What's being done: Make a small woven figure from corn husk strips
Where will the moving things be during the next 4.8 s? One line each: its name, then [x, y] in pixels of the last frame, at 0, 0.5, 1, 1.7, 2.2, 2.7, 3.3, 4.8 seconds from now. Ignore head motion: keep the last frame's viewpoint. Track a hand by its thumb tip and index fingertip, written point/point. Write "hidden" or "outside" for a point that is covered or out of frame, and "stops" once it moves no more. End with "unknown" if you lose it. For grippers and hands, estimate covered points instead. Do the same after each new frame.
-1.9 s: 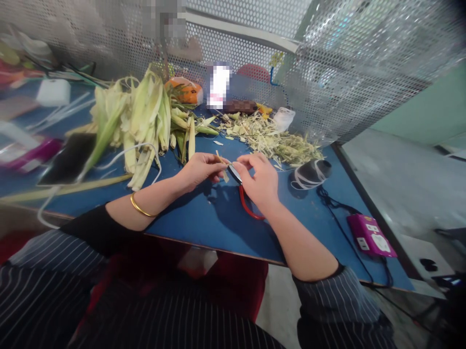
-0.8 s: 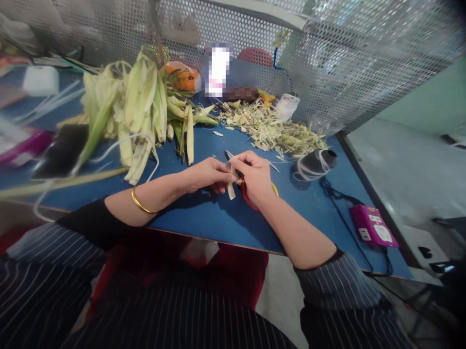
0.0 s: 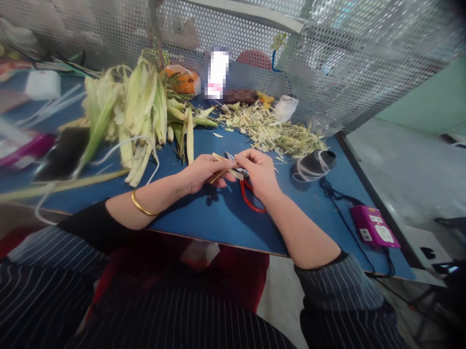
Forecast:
scissors with red and yellow handles: [245, 178] [246, 180] [259, 189] [253, 187] [252, 188] [252, 184] [250, 189] [250, 188]
cross-shaped woven husk figure: [226, 169] [230, 168] [229, 152] [225, 153] [229, 151] [231, 148] [235, 158] [232, 155]
left hand: [237, 163]/[237, 168] [238, 168]/[240, 170] [234, 157]/[236, 150] [228, 155]/[232, 150] [226, 151]/[229, 147] [224, 151]/[227, 146] [226, 158]/[229, 157] [225, 140]/[225, 152]
right hand: [237, 156]/[239, 162] [243, 153]/[243, 158] [223, 166]/[222, 174] [226, 170]/[228, 179] [230, 168]/[231, 174] [235, 167]/[234, 172] [231, 158]/[231, 166] [228, 163]/[232, 170]

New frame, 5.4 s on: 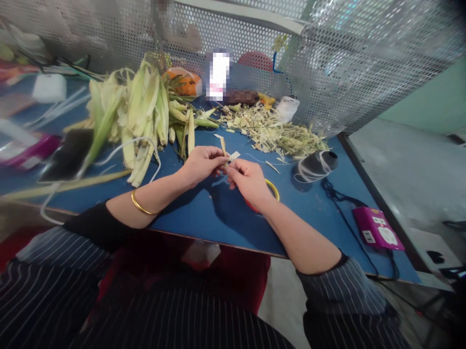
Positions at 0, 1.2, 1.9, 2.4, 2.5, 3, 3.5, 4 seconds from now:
scissors with red and yellow handles: [255, 189] [246, 183] [251, 182] [260, 187] [262, 185] [261, 185] [244, 185] [251, 179]
cross-shaped woven husk figure: [227, 160] [226, 158] [227, 152] [227, 157] [227, 156] [226, 153] [223, 154] [217, 153]
left hand: [230, 159]/[230, 161] [226, 150]/[228, 158] [232, 156]/[226, 149] [231, 156]/[229, 155] [231, 156]/[229, 155] [228, 152]/[227, 151] [228, 155]/[227, 153] [225, 150]/[221, 159]
right hand: [226, 168]/[230, 178] [235, 156]/[238, 169] [229, 164]/[232, 172] [226, 167]/[226, 177] [224, 168]/[224, 176] [223, 166]/[222, 178] [232, 163]/[233, 172] [228, 162]/[233, 171]

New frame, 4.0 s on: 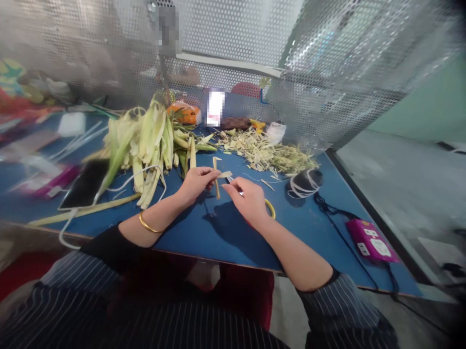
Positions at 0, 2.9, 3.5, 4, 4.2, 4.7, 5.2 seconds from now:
left hand: [223, 174]/[221, 182] [223, 184]/[222, 172] [199, 166]/[189, 166] [199, 158]/[192, 154] [205, 161]/[201, 157] [209, 167]/[208, 163] [214, 164]/[216, 166]

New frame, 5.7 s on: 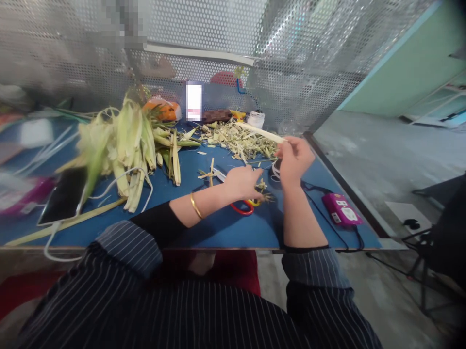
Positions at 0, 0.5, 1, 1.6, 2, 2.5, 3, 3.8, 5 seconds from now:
long pale tapered husk strip: [264, 134] [294, 119] [300, 116] [286, 122] [263, 128] [199, 145] [211, 150] [225, 154] [227, 148]
small clump of husk shreds: [264, 192] [258, 179] hidden hidden hidden hidden hidden hidden hidden
left hand: [264, 198]/[259, 175] [259, 180]/[258, 173] [260, 171]/[258, 169] [253, 152]/[255, 153] [264, 145]/[262, 142] [209, 158]/[204, 168] [213, 163]/[212, 168] [218, 171]/[217, 172] [220, 173]/[218, 169]
right hand: [288, 141]/[284, 140] [318, 139]/[314, 137] [327, 138]/[319, 135] [313, 139]/[308, 138] [284, 145]/[283, 145] [209, 167]/[212, 167] [216, 168]/[217, 171] [223, 161]/[224, 164] [224, 163]/[224, 166]

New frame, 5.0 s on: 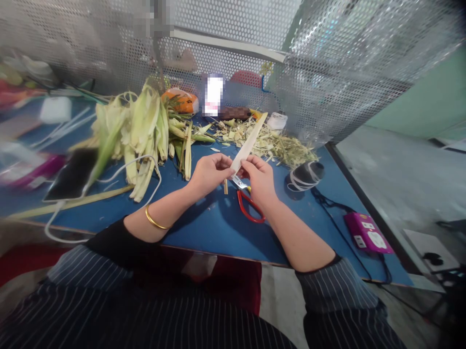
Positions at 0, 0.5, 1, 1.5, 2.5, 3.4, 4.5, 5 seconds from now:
scissors with red and yellow handles: [244, 191] [244, 191] [244, 191] [244, 191] [245, 187] [252, 168] [242, 182] [242, 182]
long pale tapered husk strip: [248, 145] [248, 143] [221, 147] [225, 150] [218, 135] [232, 146] [233, 157] [231, 164]
left hand: [236, 172]/[234, 168] [231, 167]/[230, 160] [234, 161]/[230, 162] [241, 168]/[236, 168] [216, 138]/[217, 142] [231, 146]/[232, 151] [227, 159]/[223, 157] [223, 156]/[223, 160]
right hand: [241, 162]/[241, 166] [239, 166]/[237, 164] [237, 171]/[236, 173] [246, 159]/[246, 165] [255, 195]/[250, 186] [244, 173]/[247, 171] [236, 159]/[242, 149] [239, 166]/[239, 171]

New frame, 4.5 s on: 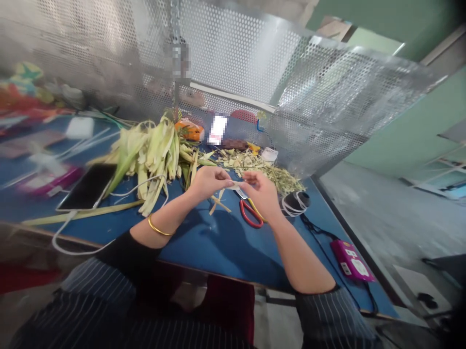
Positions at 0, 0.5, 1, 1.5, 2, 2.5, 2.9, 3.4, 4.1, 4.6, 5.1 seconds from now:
long pale tapered husk strip: [236, 183] [234, 188] [234, 176] [231, 173] [229, 173] [235, 171] [232, 169] [235, 169] [235, 171] stops
left hand: [231, 184]/[228, 183] [228, 181]/[227, 184] [225, 165]/[224, 176] [239, 186]/[231, 182] [237, 189]/[240, 182] [237, 190]/[239, 182] [240, 188]/[236, 189] [239, 188]/[239, 186] [239, 190]/[238, 189] [236, 190]/[233, 190] [235, 191]/[235, 191]
right hand: [238, 185]/[243, 176] [240, 191]/[239, 195] [242, 188]/[242, 190] [239, 189]/[245, 184] [243, 189]/[240, 185] [239, 192]/[237, 193] [240, 192]/[238, 194] [241, 190]/[243, 192] [242, 189]/[247, 186] [241, 193]/[236, 188] [242, 191]/[239, 192]

